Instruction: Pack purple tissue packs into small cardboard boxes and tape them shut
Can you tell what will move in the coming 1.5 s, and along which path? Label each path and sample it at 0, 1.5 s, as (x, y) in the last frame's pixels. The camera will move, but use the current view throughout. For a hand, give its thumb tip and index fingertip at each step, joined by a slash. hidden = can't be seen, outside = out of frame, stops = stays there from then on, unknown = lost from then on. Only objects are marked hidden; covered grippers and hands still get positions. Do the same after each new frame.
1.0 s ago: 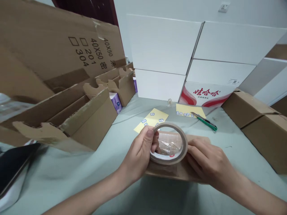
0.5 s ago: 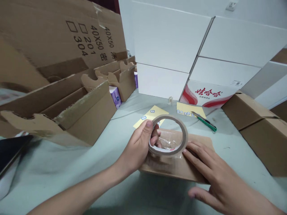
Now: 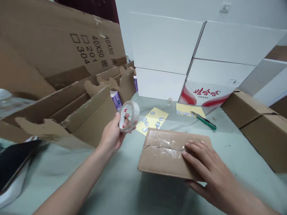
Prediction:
roll of clear tape: (129, 116) (123, 132)
small taped cardboard box: (173, 155) (182, 156)
yellow sticker sheet: (152, 121) (163, 117)
left hand: (120, 113)/(130, 118) (157, 119)/(156, 120)
right hand: (188, 175)/(184, 156) (169, 119)/(167, 118)

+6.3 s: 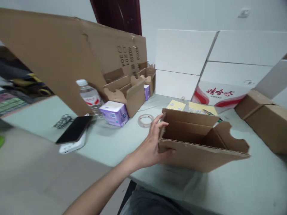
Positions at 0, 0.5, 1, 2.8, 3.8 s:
small cardboard box: (200, 143) (197, 142) (197, 142) (191, 149) (195, 150)
purple tissue pack: (114, 113) (114, 112) (150, 98) (193, 142) hidden
left hand: (172, 153)/(168, 125) (124, 114)/(98, 103) (149, 126)/(130, 85) (166, 160)/(171, 156) (146, 121)/(146, 123)

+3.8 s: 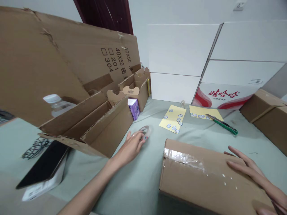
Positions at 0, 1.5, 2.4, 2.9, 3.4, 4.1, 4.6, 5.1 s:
roll of clear tape: (143, 133) (224, 165) (211, 164) (201, 156) (204, 162) (226, 166) (221, 166) (215, 165)
small cardboard box: (211, 179) (220, 202) stops
left hand: (143, 139)/(144, 142) (225, 193)/(232, 194) (218, 182)/(226, 194) (212, 163)/(218, 179) (198, 165)/(208, 172) (234, 209)/(243, 208) (229, 195)/(235, 201) (229, 194)/(238, 190)
right hand: (253, 211)/(228, 167) (233, 145)/(220, 141) (215, 146)/(203, 147) (215, 148)/(203, 141) (215, 153)/(210, 151) (219, 153)/(216, 151) (226, 150)/(216, 149) (217, 150)/(211, 141)

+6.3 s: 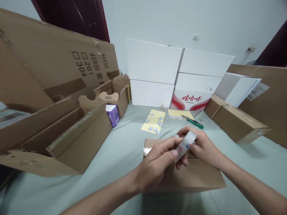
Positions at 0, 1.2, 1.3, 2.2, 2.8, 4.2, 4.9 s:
roll of clear tape: (184, 146) (182, 150) (182, 148) (189, 141) (187, 143) (190, 143) (191, 140)
left hand: (183, 151)/(191, 156) (184, 151)/(174, 158) (184, 151)/(177, 157) (188, 155)/(198, 155) (192, 152)/(191, 158) (197, 157)/(203, 162) (192, 150)/(203, 145)
right hand: (184, 139)/(179, 139) (195, 141)/(183, 144) (189, 140)/(181, 143) (188, 138)/(188, 138) (189, 138)/(183, 135) (184, 139)/(186, 141) (187, 133)/(188, 136)

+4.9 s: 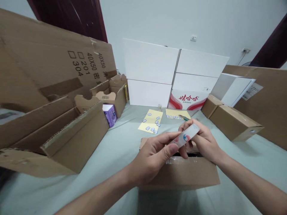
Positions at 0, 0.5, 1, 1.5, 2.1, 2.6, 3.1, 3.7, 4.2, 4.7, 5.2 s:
roll of clear tape: (185, 137) (187, 132) (181, 140) (188, 138) (190, 127) (181, 122) (173, 119) (184, 126) (174, 128) (176, 129) (179, 132)
small cardboard box: (59, 137) (59, 137) (59, 137) (59, 137) (59, 137) (59, 137) (59, 137) (59, 137) (59, 137) (62, 178) (138, 112)
left hand: (185, 145)/(196, 141) (183, 146)/(195, 145) (184, 142)/(180, 152) (183, 146)/(188, 146) (182, 136)/(195, 135) (179, 129)/(185, 126) (169, 125)/(175, 117) (174, 133)/(178, 125) (121, 142)/(129, 118) (81, 161)/(67, 178) (145, 109)/(145, 102)
right hand: (183, 131)/(183, 134) (183, 134)/(185, 132) (187, 134)/(180, 132) (190, 133)/(185, 131) (186, 130)/(186, 126) (180, 123)/(180, 116) (181, 118)/(178, 113) (194, 125)/(190, 116) (187, 130)/(186, 125) (188, 132)/(188, 127) (191, 135)/(191, 130)

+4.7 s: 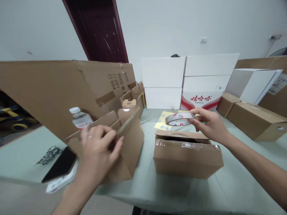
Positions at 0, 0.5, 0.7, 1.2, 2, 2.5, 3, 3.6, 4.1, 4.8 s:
roll of clear tape: (180, 119) (182, 122) (184, 124) (181, 123) (190, 125) (189, 130) (190, 131) (188, 131) (192, 129) (188, 132)
small cardboard box: (114, 145) (153, 109) (153, 104) stops
purple tissue pack: (134, 113) (134, 113) (134, 113) (120, 125) (143, 119) stops
left hand: (123, 135)/(118, 142) (158, 109)/(158, 103) (135, 120)/(119, 109) (127, 127)/(105, 121) (148, 121)/(138, 112) (186, 137)/(191, 133) (192, 135)/(192, 139) (185, 135)/(190, 137) (182, 131)/(179, 135) (186, 132)/(185, 135)
right hand: (188, 120)/(189, 118) (192, 123)/(192, 121) (193, 125)/(193, 122) (192, 124)/(191, 123) (204, 126)/(199, 124) (203, 126)/(196, 122) (197, 130)/(191, 120) (206, 131)/(198, 126) (208, 128)/(203, 123) (202, 133)/(195, 129)

